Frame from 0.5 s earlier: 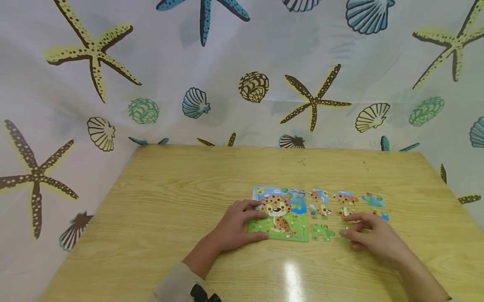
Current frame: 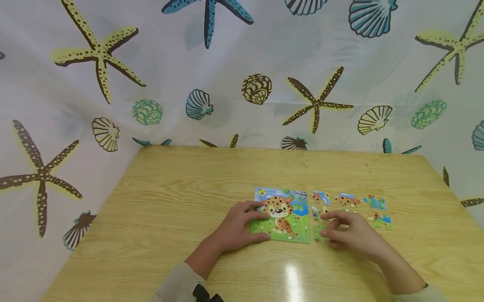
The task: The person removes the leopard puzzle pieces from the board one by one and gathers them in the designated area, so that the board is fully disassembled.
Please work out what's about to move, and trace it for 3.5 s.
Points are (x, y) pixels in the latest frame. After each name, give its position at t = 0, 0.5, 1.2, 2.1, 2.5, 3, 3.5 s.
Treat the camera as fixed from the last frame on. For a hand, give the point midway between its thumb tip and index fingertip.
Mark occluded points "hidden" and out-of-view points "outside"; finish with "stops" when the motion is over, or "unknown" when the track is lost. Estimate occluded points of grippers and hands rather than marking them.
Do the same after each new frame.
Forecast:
green corner puzzle piece: (301, 234) (301, 234) (299, 230) (302, 227) (306, 224) (320, 229) (340, 232)
right hand: (300, 217) (279, 216) (275, 216) (288, 212) (291, 210) (303, 217) (321, 219)

